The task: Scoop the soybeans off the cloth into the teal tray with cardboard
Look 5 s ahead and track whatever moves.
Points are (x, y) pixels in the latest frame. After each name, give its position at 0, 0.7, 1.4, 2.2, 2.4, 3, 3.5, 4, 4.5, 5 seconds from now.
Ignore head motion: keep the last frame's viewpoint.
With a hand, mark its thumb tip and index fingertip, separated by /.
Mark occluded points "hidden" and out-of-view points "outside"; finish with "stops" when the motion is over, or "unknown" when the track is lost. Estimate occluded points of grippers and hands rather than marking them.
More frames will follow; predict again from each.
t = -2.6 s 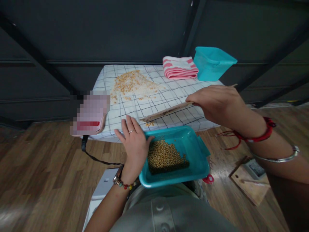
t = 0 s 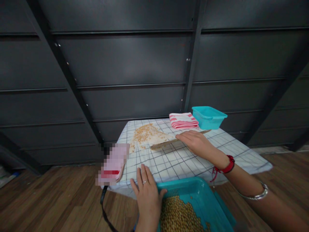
brown cardboard piece: (174, 140) (177, 146) (183, 155) (185, 154) (186, 158) (184, 161) (184, 163) (190, 168) (195, 170) (202, 177)
right hand: (185, 139)/(175, 138) (193, 143)/(180, 143) (203, 152)/(189, 153) (203, 149)/(192, 150) (207, 152)/(195, 154) (202, 157)/(193, 159) (201, 158)/(192, 160) (210, 163)/(200, 167) (215, 165)/(204, 169) (224, 173)/(211, 174)

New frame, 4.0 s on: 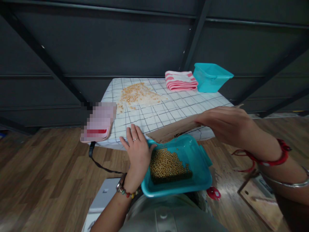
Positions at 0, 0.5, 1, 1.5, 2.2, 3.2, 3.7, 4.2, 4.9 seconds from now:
brown cardboard piece: (184, 126) (189, 127) (196, 133) (201, 136) (202, 111) (181, 119) (166, 98) (161, 108) (156, 102)
right hand: (209, 120)/(196, 124) (215, 122)/(200, 126) (223, 129)/(208, 131) (228, 135)/(212, 135) (228, 110)/(213, 108) (198, 121)/(187, 123) (177, 98)/(170, 99) (170, 112)/(163, 111) (165, 105)/(159, 106)

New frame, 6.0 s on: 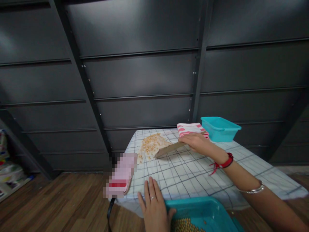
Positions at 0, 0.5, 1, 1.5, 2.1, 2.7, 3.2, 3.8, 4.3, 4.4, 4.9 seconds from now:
brown cardboard piece: (176, 147) (164, 130) (159, 131) (164, 129) (159, 133) (160, 133) (162, 137) (169, 140) (174, 146) (173, 146) (176, 143)
right hand: (188, 142)/(179, 142) (168, 128)/(164, 128) (163, 129)/(158, 129) (168, 126)/(162, 127) (164, 129)/(158, 130) (169, 128)/(162, 129) (170, 131)/(162, 134) (178, 135)/(170, 136) (186, 140)/(178, 141) (186, 141)/(178, 142) (188, 142)/(179, 141)

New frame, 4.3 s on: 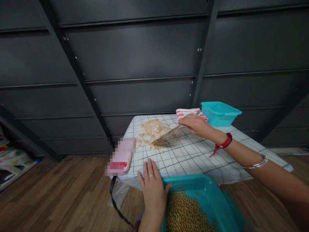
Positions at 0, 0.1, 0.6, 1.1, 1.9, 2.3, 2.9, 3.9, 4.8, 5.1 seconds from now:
brown cardboard piece: (172, 130) (172, 130) (175, 127) (178, 134) (183, 133) (188, 137) (191, 139) (198, 140) (200, 144) (200, 148)
right hand: (185, 124)/(177, 126) (185, 125)/(177, 126) (188, 126)/(178, 125) (194, 133)/(182, 132) (200, 132)/(188, 131) (208, 138)/(194, 136) (210, 139)/(196, 138) (220, 143)/(205, 140) (223, 146)/(208, 144) (225, 151)/(210, 150)

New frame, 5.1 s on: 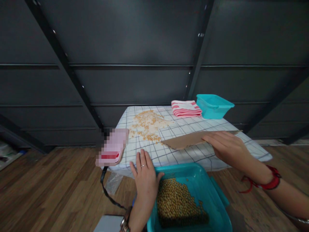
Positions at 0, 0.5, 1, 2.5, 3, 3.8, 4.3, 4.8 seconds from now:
brown cardboard piece: (193, 139) (189, 139) (184, 138) (183, 136) (188, 139) (187, 137) (192, 136) (195, 137)
right hand: (216, 141)/(202, 140) (210, 139)/(197, 139) (203, 139)/(190, 139) (202, 138)/(189, 137) (208, 139)/(195, 140) (208, 136)/(195, 135) (211, 135)/(201, 134) (212, 137)/(201, 136)

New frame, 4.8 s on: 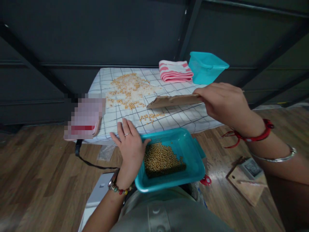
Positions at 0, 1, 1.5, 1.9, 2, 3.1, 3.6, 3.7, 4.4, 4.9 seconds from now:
brown cardboard piece: (183, 101) (190, 109) (196, 110) (201, 120) (202, 122) (206, 118) (179, 106) (174, 106) (179, 111) (201, 125)
right hand: (202, 99)/(190, 98) (215, 107)/(198, 107) (221, 109)/(204, 110) (231, 119)/(215, 121) (232, 120)/(216, 122) (233, 116)/(220, 118) (198, 103)/(189, 104) (193, 102)/(182, 104) (201, 104)/(187, 108) (231, 115)/(213, 122)

